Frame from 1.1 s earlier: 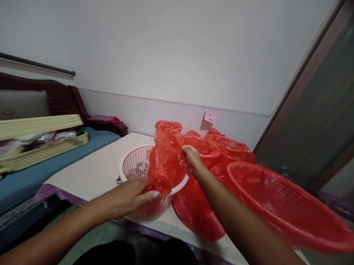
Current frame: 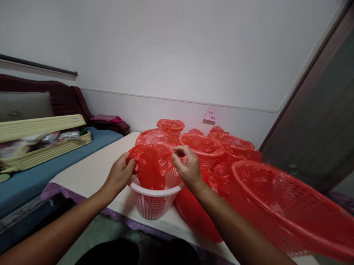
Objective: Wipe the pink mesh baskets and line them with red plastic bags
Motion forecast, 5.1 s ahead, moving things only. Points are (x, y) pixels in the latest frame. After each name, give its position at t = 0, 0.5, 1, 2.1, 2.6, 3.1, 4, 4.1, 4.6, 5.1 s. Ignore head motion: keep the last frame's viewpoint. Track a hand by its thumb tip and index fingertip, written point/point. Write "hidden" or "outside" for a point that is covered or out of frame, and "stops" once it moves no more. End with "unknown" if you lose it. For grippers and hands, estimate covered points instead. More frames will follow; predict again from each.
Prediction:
pale pink mesh basket: (155, 187) (155, 187) (155, 187) (152, 187) (153, 185) (149, 185) (146, 186) (146, 187) (143, 194) (147, 183)
red plastic bag: (153, 158) (152, 159) (165, 163) (158, 164) (154, 169) (150, 167) (146, 175) (145, 176) (143, 179) (146, 175)
left hand: (136, 158)/(136, 161) (139, 170)/(139, 172) (155, 190)/(155, 188) (161, 165)/(155, 175) (154, 179)/(153, 174) (155, 151)/(156, 148) (157, 144)/(154, 150) (163, 146)/(158, 153) (155, 139)/(149, 143) (152, 138)/(148, 140)
right hand: (172, 156)/(172, 151) (164, 165)/(164, 167) (182, 154)/(178, 155) (183, 159)/(180, 160) (189, 157)/(186, 157) (187, 159)/(184, 161) (183, 163)/(182, 159) (183, 163)/(183, 160) (181, 162)/(185, 162) (184, 164)/(186, 164)

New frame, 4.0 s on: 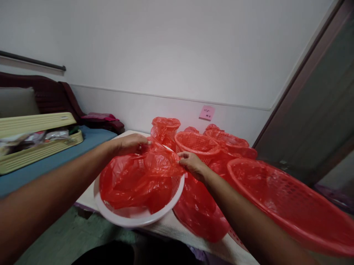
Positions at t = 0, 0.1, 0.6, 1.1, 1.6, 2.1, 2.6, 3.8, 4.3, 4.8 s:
pale pink mesh basket: (139, 188) (139, 189) (135, 197) (140, 184) (143, 185) (140, 186) (133, 217) (135, 221) (137, 221) (139, 220)
red plastic bag: (139, 177) (138, 178) (135, 180) (140, 176) (142, 172) (141, 174) (143, 193) (140, 190) (140, 190) (139, 193)
left hand: (150, 144)/(147, 150) (157, 146)/(152, 153) (148, 138)/(142, 142) (146, 137)/(142, 139) (146, 140)/(142, 140) (142, 139)/(138, 140) (142, 141)/(138, 144) unknown
right hand: (178, 163)/(177, 158) (178, 163)/(179, 160) (176, 162)/(180, 162) (179, 164)/(181, 163) (179, 156)/(184, 160) (179, 160)/(183, 162) (175, 160)/(178, 163) (181, 162)/(180, 162) (162, 155)/(164, 151) (166, 160)/(164, 160)

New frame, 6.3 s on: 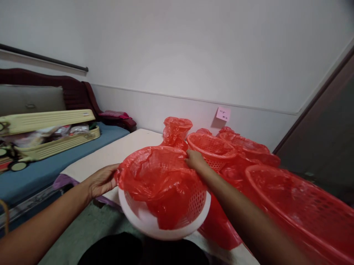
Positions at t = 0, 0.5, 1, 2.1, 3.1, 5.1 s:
pale pink mesh basket: (164, 199) (166, 192) (165, 192) (163, 189) (165, 188) (160, 186)
red plastic bag: (159, 181) (164, 178) (166, 177) (164, 172) (166, 181) (159, 177)
left hand: (129, 168)/(130, 168) (135, 174)/(135, 172) (149, 187)/(151, 169) (133, 198)/(142, 192) (126, 202)/(132, 206) (140, 213)/(145, 218)

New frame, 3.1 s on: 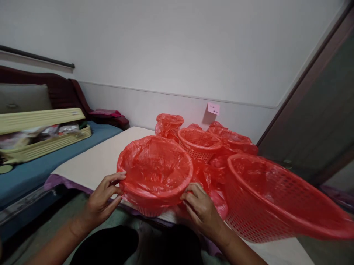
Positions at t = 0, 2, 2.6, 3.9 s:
pale pink mesh basket: (154, 178) (149, 176) (150, 180) (134, 164)
red plastic bag: (155, 171) (148, 168) (148, 172) (133, 155)
left hand: (118, 192)/(123, 194) (131, 200)/(135, 203) (112, 186)/(119, 186) (110, 175)/(111, 166)

